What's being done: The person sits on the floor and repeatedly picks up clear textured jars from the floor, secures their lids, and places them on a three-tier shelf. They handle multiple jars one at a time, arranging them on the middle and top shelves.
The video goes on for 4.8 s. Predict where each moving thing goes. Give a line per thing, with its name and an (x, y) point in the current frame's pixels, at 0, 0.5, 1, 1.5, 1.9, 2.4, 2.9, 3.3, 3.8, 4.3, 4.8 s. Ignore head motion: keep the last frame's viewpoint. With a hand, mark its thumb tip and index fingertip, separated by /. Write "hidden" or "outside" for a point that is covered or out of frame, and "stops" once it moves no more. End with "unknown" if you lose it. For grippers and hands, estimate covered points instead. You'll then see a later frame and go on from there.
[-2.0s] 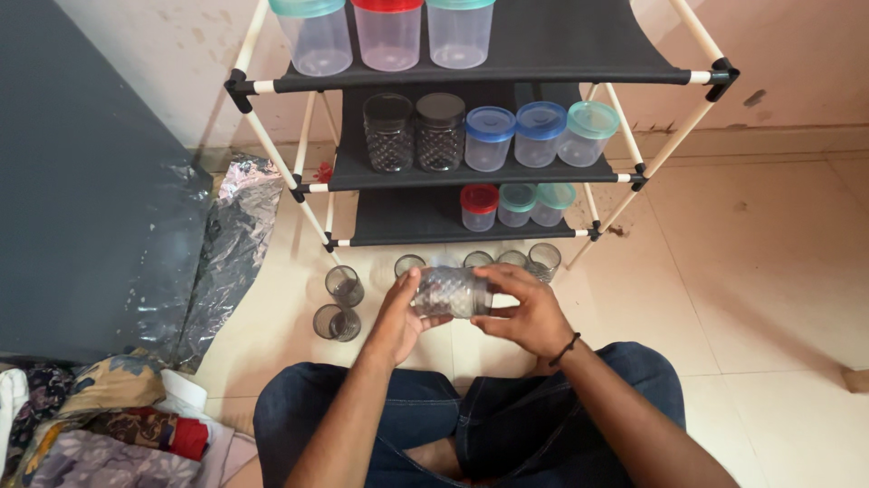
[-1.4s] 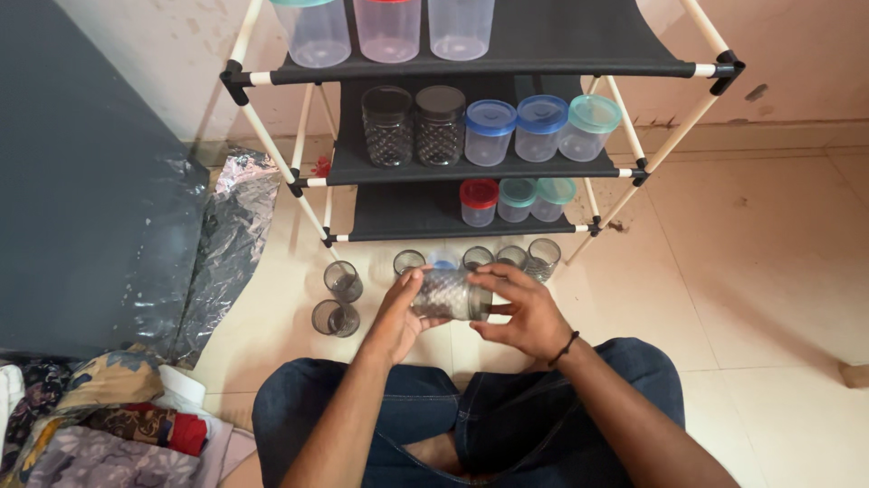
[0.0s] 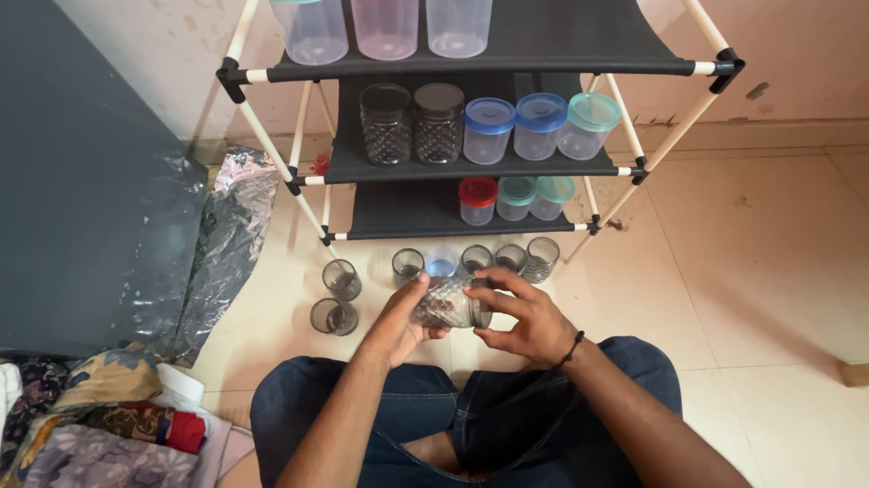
clear textured jar: (444, 302) (449, 300) (466, 314) (465, 310) (463, 312) (441, 270) (426, 219) (431, 206) stops
dark jar lid: (481, 302) (486, 300) (499, 310) (503, 297) (491, 297) (448, 247) (426, 198) (430, 188) stops
left hand: (424, 274)/(448, 282) (440, 306)/(438, 272) (452, 297)/(460, 296) (471, 309)/(456, 290) (484, 329)/(444, 284) (459, 287)/(423, 249) (441, 229)/(413, 202) (439, 214)/(417, 188) (441, 211)/(421, 180) (434, 227)/(410, 195) (335, 279)/(313, 275)
right hand: (481, 336)/(468, 290) (485, 330)/(478, 273) (494, 340)/(494, 275) (498, 305)/(497, 266) (495, 278)/(480, 275) (471, 272)/(477, 237) (449, 266)/(448, 222) (435, 248)/(453, 205) (437, 245)/(456, 207) (453, 259)/(464, 226) (462, 298)/(466, 272)

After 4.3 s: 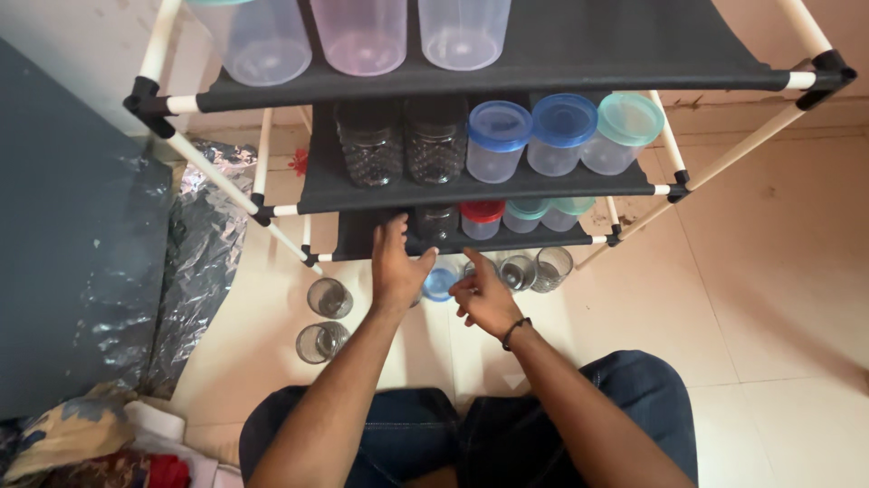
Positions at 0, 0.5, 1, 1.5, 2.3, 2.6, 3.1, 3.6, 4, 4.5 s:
clear textured jar: (322, 342) (322, 342) (350, 355) (449, 352) (449, 356) (439, 351) (433, 362) (426, 363) stops
dark jar lid: hidden hidden hidden hidden (481, 351) (477, 356) (466, 367) (460, 382) stops
left hand: (434, 253)/(406, 215) (320, 311)/(293, 307) (338, 361)/(334, 356) (436, 355)/(433, 343) (442, 369)/(448, 336) (429, 370)/(435, 325) (405, 341)/(415, 328) (422, 345)/(417, 330) (419, 362)/(406, 321) (401, 345)/(408, 324)
right hand: (458, 294)/(470, 249) (469, 338)/(472, 302) (471, 351)/(474, 319) (479, 367)/(483, 338) (472, 362)/(469, 336) (475, 372)/(461, 333) (454, 403)/(456, 339) (454, 412)/(446, 360) (449, 399)/(458, 340) (447, 396)/(455, 341)

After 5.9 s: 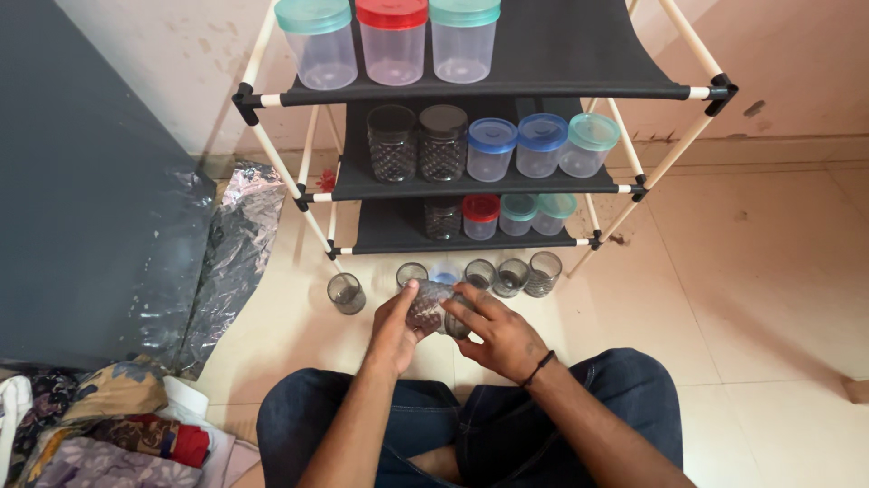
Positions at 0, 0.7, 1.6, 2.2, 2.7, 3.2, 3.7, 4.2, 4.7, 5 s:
clear textured jar: (429, 308) (433, 306) (433, 298) (435, 301) (443, 299) (443, 306) (450, 305) (441, 305) (440, 313) (451, 309)
dark jar lid: (458, 316) (464, 313) (464, 305) (471, 305) (479, 300) (478, 307) (483, 310) (478, 307) (474, 320) (482, 313)
left hand: (410, 284)/(424, 287) (415, 290)/(419, 280) (408, 285)/(423, 284) (412, 284)/(428, 281) (423, 297)/(429, 279) (422, 299)/(429, 274) (428, 309)/(430, 277) (422, 298)/(430, 283) (422, 292)/(438, 291) (436, 311)/(433, 275)
right hand: (461, 343)/(444, 301) (449, 336)/(459, 286) (464, 334)/(457, 285) (469, 335)/(463, 284) (466, 327)/(469, 276) (468, 329)/(469, 280) (475, 322)/(477, 287) (471, 334)/(472, 282) (474, 349)/(464, 304) (476, 335)/(478, 290)

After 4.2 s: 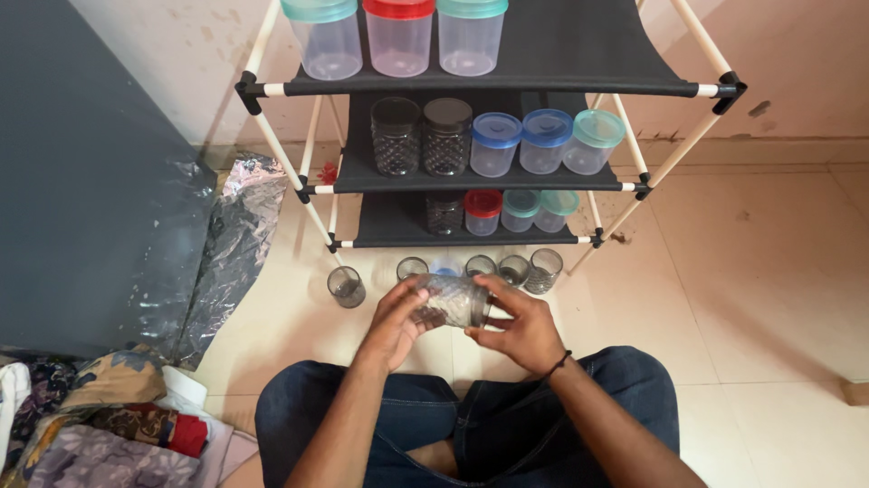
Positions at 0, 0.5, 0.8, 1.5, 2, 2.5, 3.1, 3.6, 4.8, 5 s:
clear textured jar: (443, 301) (442, 310) (453, 306) (451, 310) (449, 315) (454, 318) (456, 322) (473, 325) (474, 324) (463, 317)
dark jar lid: (479, 304) (475, 318) (484, 310) (484, 314) (479, 317) (489, 318) (494, 315) (510, 315) (502, 305) (467, 290)
left hand: (424, 293)/(431, 279) (423, 288)/(439, 287) (437, 308)/(435, 271) (441, 317)/(439, 279) (436, 296)/(445, 289) (457, 324)/(451, 291) (448, 321)/(450, 298) (483, 347)/(462, 299) (485, 344)/(460, 296) (478, 334)/(445, 280)
right hand: (472, 332)/(474, 279) (475, 346)/(466, 301) (477, 332)/(480, 287) (477, 337)/(478, 288) (474, 350)/(468, 293) (486, 326)/(484, 280) (491, 339)/(490, 284) (524, 289)/(492, 276) (500, 299)/(499, 276) (486, 296)/(485, 267)

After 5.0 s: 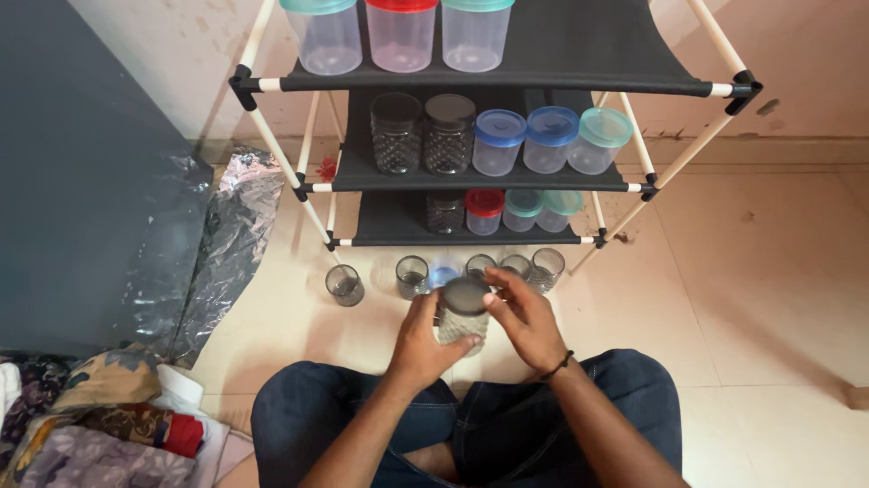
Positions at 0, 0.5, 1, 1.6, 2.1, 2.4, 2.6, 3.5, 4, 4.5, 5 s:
clear textured jar: (463, 320) (407, 257) (388, 206) (391, 206) (394, 206) (395, 208) (399, 216) stops
dark jar lid: (467, 294) (407, 237) (388, 197) hidden hidden hidden hidden hidden hidden hidden hidden
clear textured jar: (344, 285) (344, 285) (344, 285) (344, 285) (344, 285) (344, 285) (344, 285) (344, 285) (356, 310) (413, 340) (441, 354)
left hand: (478, 339)/(445, 283) (424, 271)/(389, 236) (404, 219)/(376, 190) (406, 214)/(383, 190) (410, 217)/(386, 189) (409, 220)/(386, 193) (406, 222)/(378, 197) (359, 305)/(330, 281) (369, 319)/(346, 315) (425, 355)/(405, 339) (449, 381)/(436, 356)
right hand: (487, 300)/(486, 270) (432, 303)/(432, 265) (394, 281)/(408, 225) (394, 267)/(411, 218) (398, 270)/(413, 225) (411, 276)/(422, 232) (425, 280)/(433, 238) (463, 332)/(469, 309) (461, 333)/(467, 312) (455, 361)/(461, 338) (458, 372)/(464, 341)

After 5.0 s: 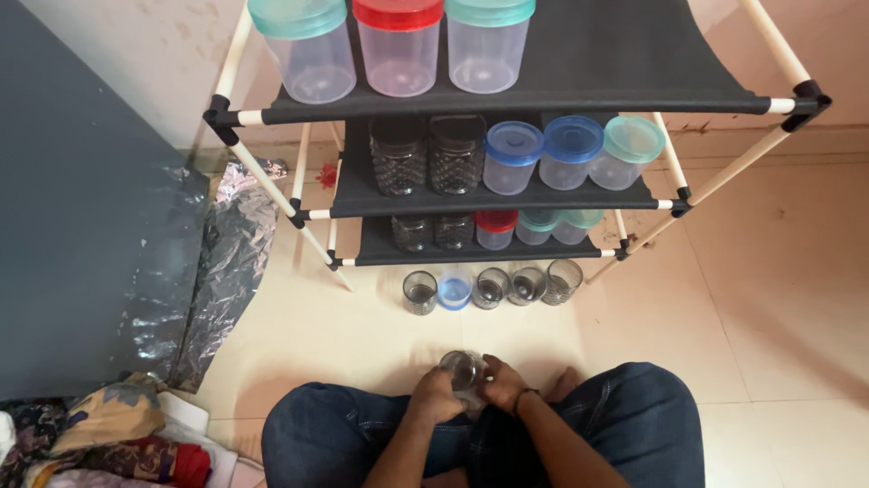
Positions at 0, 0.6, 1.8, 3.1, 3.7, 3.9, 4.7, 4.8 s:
clear textured jar: (460, 373) (461, 360) (480, 429) (446, 340) (440, 306) (429, 318) (437, 300) (441, 298)
dark jar lid: hidden (493, 361) (519, 403) (492, 338) (489, 314) (474, 323) (481, 308) (491, 305)
left hand: (469, 405)/(455, 376) (479, 378)/(469, 382) (491, 441)/(451, 368) (425, 309)/(431, 307) (419, 300)/(417, 268) (402, 291)/(423, 289) (414, 288)/(424, 270) (423, 301)/(421, 260)
right hand: (478, 391)/(484, 356) (487, 369)/(482, 344) (518, 433)/(516, 363) (496, 380)/(473, 323) (486, 349)/(483, 280) (474, 362)/(463, 304) (480, 349)/(481, 281) (480, 341)/(484, 272)

